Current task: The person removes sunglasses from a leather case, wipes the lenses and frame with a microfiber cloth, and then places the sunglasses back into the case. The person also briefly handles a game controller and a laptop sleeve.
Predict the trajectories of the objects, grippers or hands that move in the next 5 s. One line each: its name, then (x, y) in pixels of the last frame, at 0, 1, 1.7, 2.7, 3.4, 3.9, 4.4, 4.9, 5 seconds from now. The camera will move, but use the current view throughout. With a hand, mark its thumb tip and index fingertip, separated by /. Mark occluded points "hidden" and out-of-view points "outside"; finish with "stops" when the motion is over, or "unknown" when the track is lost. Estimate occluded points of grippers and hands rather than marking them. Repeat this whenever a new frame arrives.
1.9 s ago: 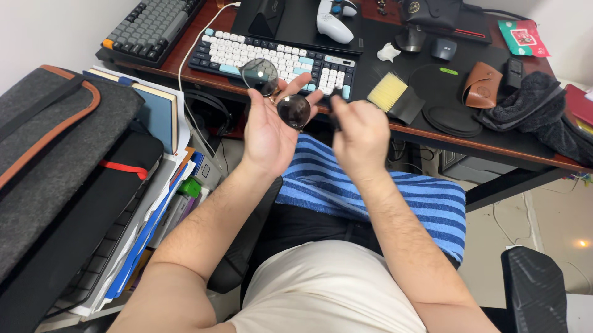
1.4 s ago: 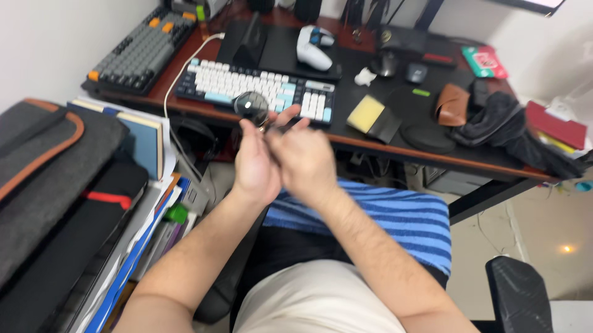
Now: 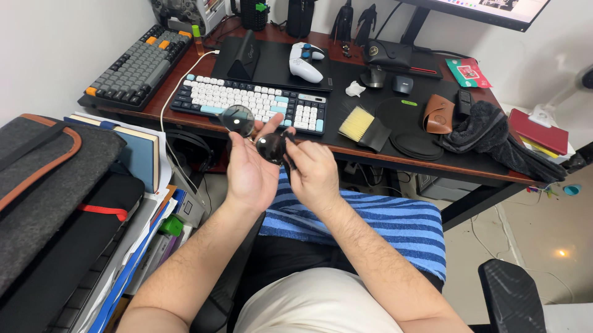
round metal-frame sunglasses: (254, 135) (254, 134) (258, 135) (256, 136) (263, 138) (254, 137) (259, 139) (272, 140) (274, 141)
small black microfiber cloth: (288, 150) (276, 168) (289, 144) (274, 162) (277, 161) (312, 151) (305, 142) (418, 131) (414, 131)
left hand: (228, 131)/(261, 125) (230, 133)/(263, 126) (234, 131)/(265, 125) (234, 135)/(266, 130) (241, 136)/(273, 132) (233, 133)/(261, 130) (240, 131)/(266, 128) (256, 135)/(280, 132) (258, 136)/(282, 133)
right hand: (288, 160)/(284, 144) (284, 176)/(266, 158) (288, 155)/(280, 137) (281, 167)/(269, 149) (282, 167)/(269, 149) (314, 155)/(310, 139) (313, 149)/(304, 134) (416, 127)/(423, 118) (419, 120)/(435, 112)

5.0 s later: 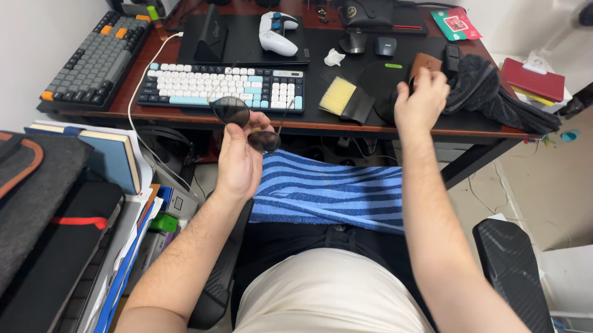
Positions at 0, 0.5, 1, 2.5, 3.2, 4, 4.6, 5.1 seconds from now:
round metal-frame sunglasses: (247, 126) (258, 130) (253, 120) (277, 135) (275, 136) (267, 145) (291, 141) (447, 67)
left hand: (228, 123)/(255, 116) (240, 126)/(262, 117) (248, 121)/(231, 97) (267, 142)/(253, 126) (244, 118)/(251, 126) (252, 121)/(264, 124) (268, 104)/(260, 98) (230, 53)/(198, 27)
right hand: (402, 86)/(417, 75) (293, 130)/(272, 137) (293, 119)/(276, 123) (302, 122)/(295, 117) (317, 115)/(309, 126) (289, 141)/(269, 148) (287, 142)/(281, 144) (457, 60)/(460, 63)

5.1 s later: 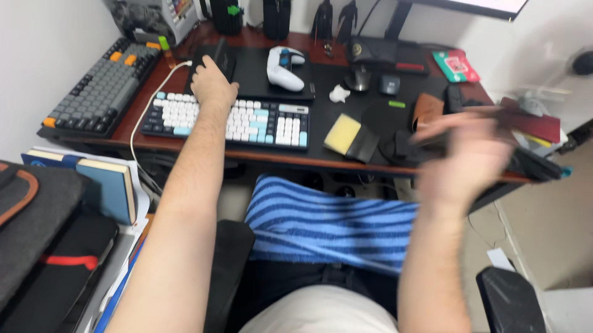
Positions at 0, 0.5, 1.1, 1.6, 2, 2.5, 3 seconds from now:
round metal-frame sunglasses: (463, 130) (304, 124) (339, 144) (358, 176) (349, 172) (355, 176) (361, 180)
black folding Cyxus glasses case: (221, 61) (221, 61) (292, 132) (323, 188) (315, 183) (328, 179) (310, 172)
left hand: (237, 87)/(207, 61) (230, 86)/(209, 76) (293, 170)/(290, 144) (311, 201)/(295, 170) (296, 192)/(285, 159) (276, 176)/(299, 164) (265, 175)/(290, 163)
right hand: (475, 125)/(477, 127) (294, 127)/(292, 126) (317, 146)/(322, 131) (318, 187)/(320, 165) (309, 193)/(323, 164) (360, 192)/(343, 174) (344, 181)/(343, 183)

